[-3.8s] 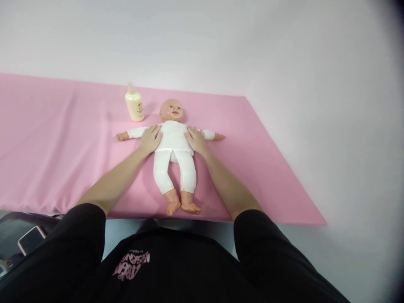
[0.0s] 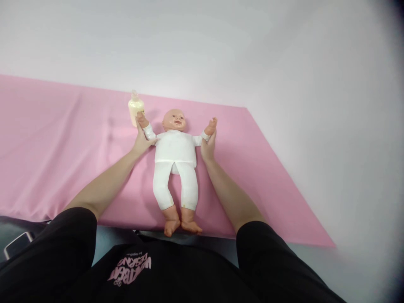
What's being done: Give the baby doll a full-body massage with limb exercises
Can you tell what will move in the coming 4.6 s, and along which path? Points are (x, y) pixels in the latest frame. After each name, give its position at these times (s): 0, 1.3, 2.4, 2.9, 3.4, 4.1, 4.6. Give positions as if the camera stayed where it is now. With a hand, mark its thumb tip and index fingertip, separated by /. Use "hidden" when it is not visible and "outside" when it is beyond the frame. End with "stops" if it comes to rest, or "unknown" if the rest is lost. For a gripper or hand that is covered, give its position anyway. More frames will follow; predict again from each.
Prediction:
left hand: (158, 137)/(138, 117) (151, 131)/(138, 118) (141, 126)/(138, 116) (160, 138)/(161, 127) (134, 123)/(131, 120) (157, 134)/(155, 123) (135, 121)/(137, 120)
right hand: (201, 135)/(216, 118) (204, 134)/(215, 126) (207, 134)/(221, 123) (190, 141)/(188, 130) (208, 136)/(221, 129) (190, 140)/(192, 127) (212, 134)/(217, 123)

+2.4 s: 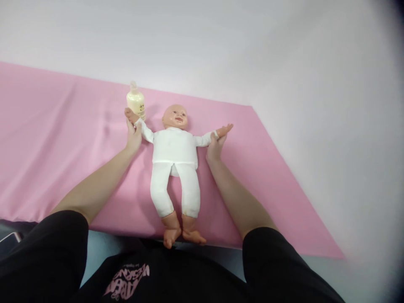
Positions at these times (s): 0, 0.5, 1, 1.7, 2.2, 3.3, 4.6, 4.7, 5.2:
left hand: (139, 122)/(136, 111) (160, 136)/(162, 124) (132, 119)/(129, 115) (157, 131)/(155, 119) (133, 117)/(136, 115) (137, 118)/(134, 114) (141, 122)/(138, 110) (147, 125)/(144, 112) (155, 130)/(154, 119)
right hand: (211, 133)/(227, 121) (192, 140)/(191, 128) (211, 135)/(225, 128) (193, 139)/(195, 125) (216, 133)/(221, 121) (220, 134)/(224, 124) (209, 134)/(214, 120) (204, 134)/(207, 121) (200, 135)/(201, 122)

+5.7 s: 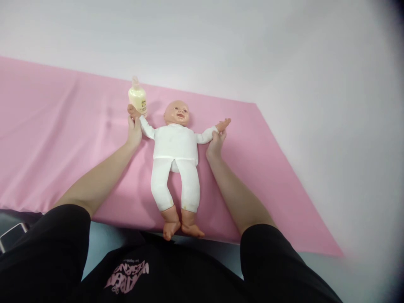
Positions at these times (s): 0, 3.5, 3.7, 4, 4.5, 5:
right hand: (215, 132)/(222, 122) (183, 134)/(185, 122) (191, 133)/(193, 122) (214, 125)/(217, 116) (211, 130)/(222, 119) (198, 135)/(194, 128)

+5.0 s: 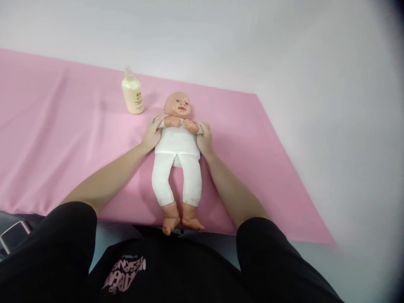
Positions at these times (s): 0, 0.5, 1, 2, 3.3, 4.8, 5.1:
left hand: (161, 127)/(166, 116) (142, 113)/(136, 108) (160, 120)/(156, 106) (142, 111)/(140, 103) (137, 110)/(141, 105) (143, 110)/(142, 106) (171, 129)/(169, 115)
right hand: (196, 130)/(192, 122) (215, 125)/(220, 118) (198, 128)/(200, 114) (218, 123)/(224, 109) (221, 126)/(228, 119) (217, 123)/(223, 109) (190, 133)/(193, 119)

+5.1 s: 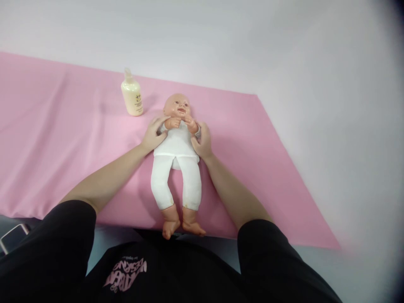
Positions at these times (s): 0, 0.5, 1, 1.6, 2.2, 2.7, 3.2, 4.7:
right hand: (190, 134)/(193, 121) (213, 124)/(222, 111) (215, 126)/(222, 112) (203, 124)/(214, 108) (199, 126)/(213, 112) (197, 130)/(208, 112) (200, 126)/(202, 118) (199, 126)/(205, 116)

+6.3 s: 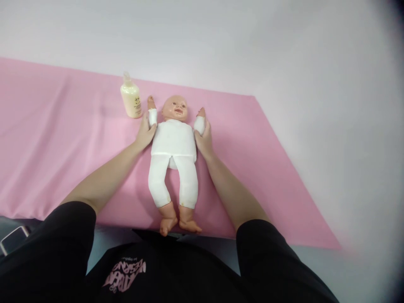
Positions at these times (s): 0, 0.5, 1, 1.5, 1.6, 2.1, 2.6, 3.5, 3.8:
left hand: (159, 123)/(152, 110) (166, 138)/(166, 126) (157, 125)/(151, 113) (160, 125)/(149, 109) (162, 127)/(153, 110) (162, 126)/(154, 109) (156, 125)/(152, 117) (159, 122)/(153, 106) (156, 123)/(153, 115)

